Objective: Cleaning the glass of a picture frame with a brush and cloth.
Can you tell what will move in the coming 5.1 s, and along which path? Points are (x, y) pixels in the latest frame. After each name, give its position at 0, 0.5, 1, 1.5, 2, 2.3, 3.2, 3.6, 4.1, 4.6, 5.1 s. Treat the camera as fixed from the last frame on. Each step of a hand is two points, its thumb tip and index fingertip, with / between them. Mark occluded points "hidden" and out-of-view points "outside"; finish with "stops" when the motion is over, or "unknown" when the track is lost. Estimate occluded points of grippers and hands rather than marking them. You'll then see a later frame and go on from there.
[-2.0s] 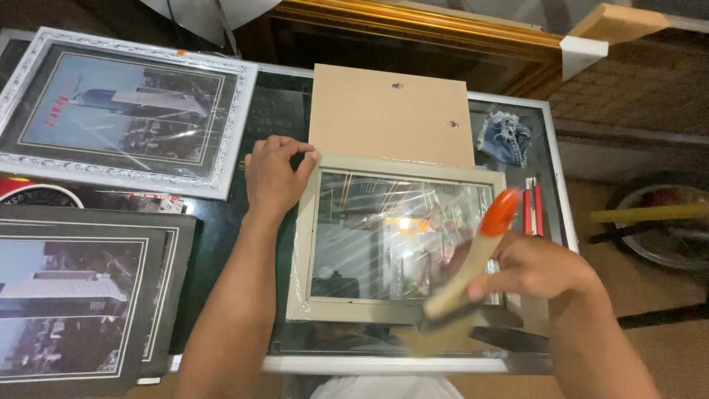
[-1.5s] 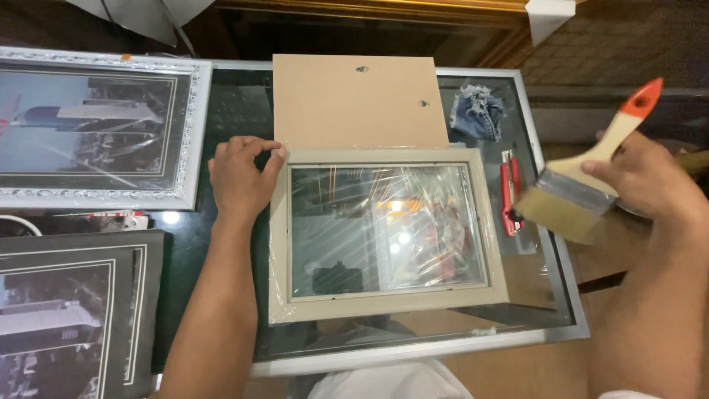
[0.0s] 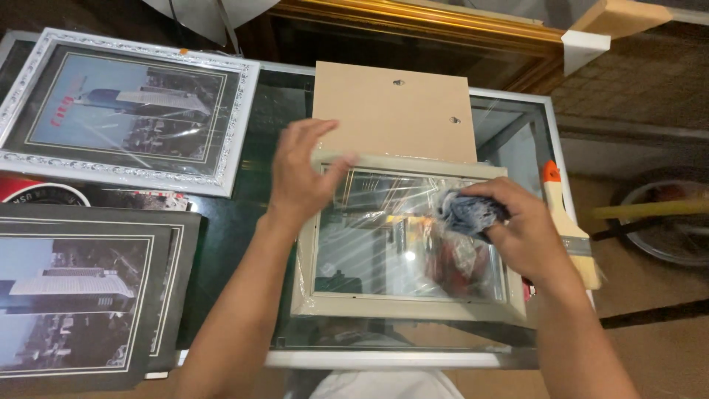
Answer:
blue denim cloth: (470, 213) (406, 213) (473, 192) (427, 202) (438, 204) (432, 192) (374, 188) (319, 226) (429, 247) (463, 262) (328, 221)
left hand: (355, 157)/(337, 127) (400, 209)/(396, 198) (330, 168)/(334, 151) (312, 152)/(309, 147) stops
right hand: (483, 226)/(458, 192) (412, 233)/(419, 187) (476, 203)/(489, 170) (418, 218)/(432, 190) (443, 216)/(446, 194) (429, 201)/(442, 191) (372, 208)/(380, 184) (331, 238)/(325, 222) (440, 268)/(440, 233) (481, 285)/(474, 252) (341, 238)/(332, 213)

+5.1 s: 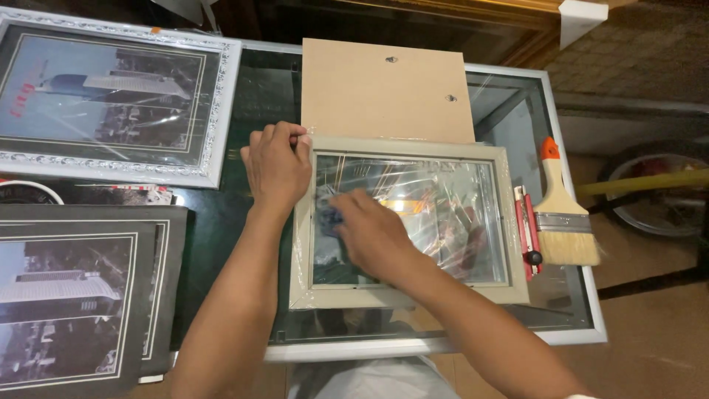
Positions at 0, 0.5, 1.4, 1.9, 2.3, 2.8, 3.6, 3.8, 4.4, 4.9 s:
blue denim cloth: (330, 213) (379, 204) (320, 164) (488, 179) (317, 166) (483, 227) (481, 246) (389, 238) (483, 215) (374, 190)
right hand: (343, 229)/(333, 203) (386, 219)/(382, 192) (335, 186)/(333, 168) (488, 189)/(499, 172) (328, 179)/(324, 160) (488, 238)/(489, 215) (484, 255)/(488, 234) (403, 262)/(391, 232) (483, 223)/(489, 204) (382, 202)/(380, 187)

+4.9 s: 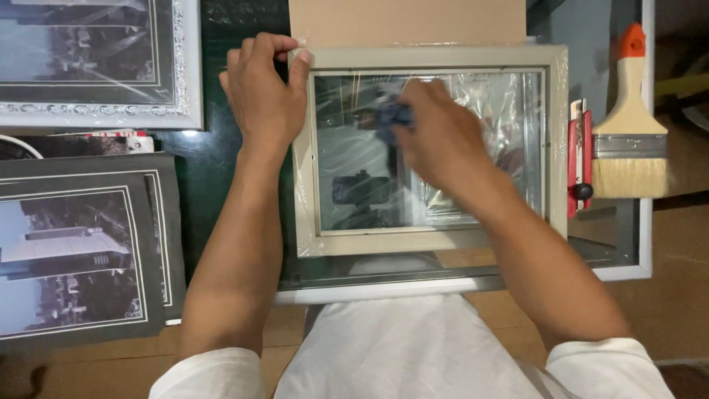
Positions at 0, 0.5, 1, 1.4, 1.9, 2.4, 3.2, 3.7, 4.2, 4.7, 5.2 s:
blue denim cloth: (391, 115) (336, 98) (539, 97) (494, 197) (471, 170) (332, 153) (319, 96) (330, 101) (545, 99) (333, 130) (464, 126)
left hand: (302, 56)/(293, 49) (302, 50)/(294, 45) (299, 48)/(291, 41) (298, 51)/(290, 44) (303, 53)/(295, 46) (297, 53)/(289, 44) (295, 49)/(291, 44) (291, 51)/(288, 45) stops
right hand: (402, 131)/(399, 111) (342, 118)/(342, 85) (542, 110)/(549, 84) (510, 217)/(498, 193) (480, 187)/(473, 151) (349, 172)/(337, 137) (332, 114)/(319, 85) (346, 117)/(338, 87) (545, 114)/(551, 91) (349, 151)/(341, 120) (470, 144)/(477, 113)

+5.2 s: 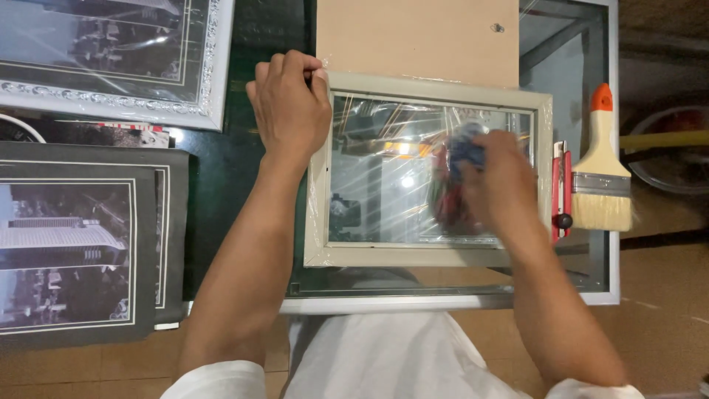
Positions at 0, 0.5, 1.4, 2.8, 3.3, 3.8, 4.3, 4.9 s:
blue denim cloth: (465, 154) (489, 178) (497, 198) (488, 183) (458, 220) (424, 213) (400, 172) (365, 194)
right hand: (470, 169)/(476, 144) (496, 194)/(496, 170) (500, 214)/(510, 193) (495, 200)/(500, 174) (462, 238)/(463, 211) (433, 234)/(428, 206) (408, 187)/(402, 162) (378, 210)/(367, 186)

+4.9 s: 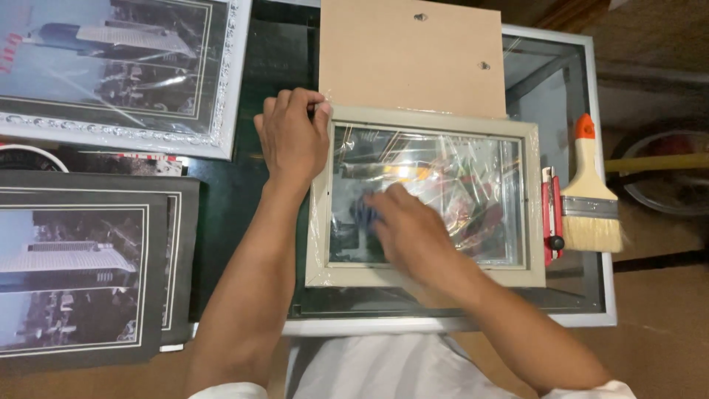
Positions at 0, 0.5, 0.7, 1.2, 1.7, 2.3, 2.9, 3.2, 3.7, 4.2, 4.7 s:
blue denim cloth: (366, 212) (351, 145) (479, 158) (339, 160) (492, 180) (511, 210) (381, 211) (507, 238) (343, 146) (514, 155) (452, 240)
right hand: (378, 227)/(367, 204) (368, 153)/(356, 130) (486, 168)/(480, 150) (348, 176)/(344, 151) (490, 195)/(498, 173) (503, 223)/(510, 201) (393, 231)/(386, 204) (507, 249)/(515, 231) (356, 159)/(352, 139) (519, 169)/(515, 148) (456, 259)/(447, 235)

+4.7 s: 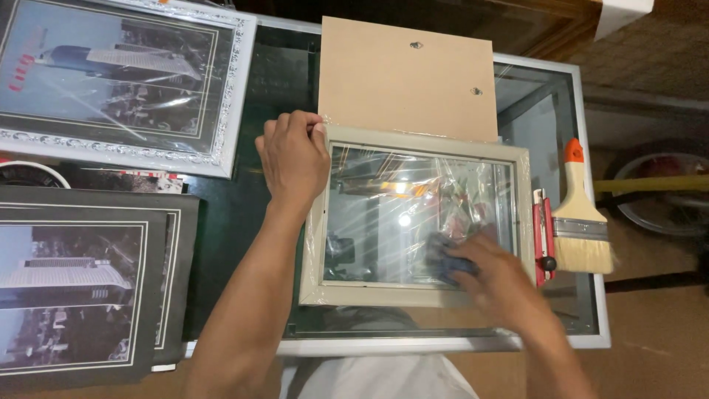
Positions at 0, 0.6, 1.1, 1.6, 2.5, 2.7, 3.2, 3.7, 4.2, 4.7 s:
blue denim cloth: (452, 260) (504, 248) (349, 206) (432, 198) (348, 171) (340, 174) (505, 251) (380, 202) (392, 195) (509, 194)
right hand: (457, 279)/(447, 255) (509, 263)/(505, 240) (359, 221)/(358, 199) (431, 221)/(437, 199) (358, 183)/(360, 165) (348, 192)/(345, 170) (508, 266)/(508, 247) (384, 215)/(381, 190) (395, 206)/(396, 186) (506, 205)/(517, 189)

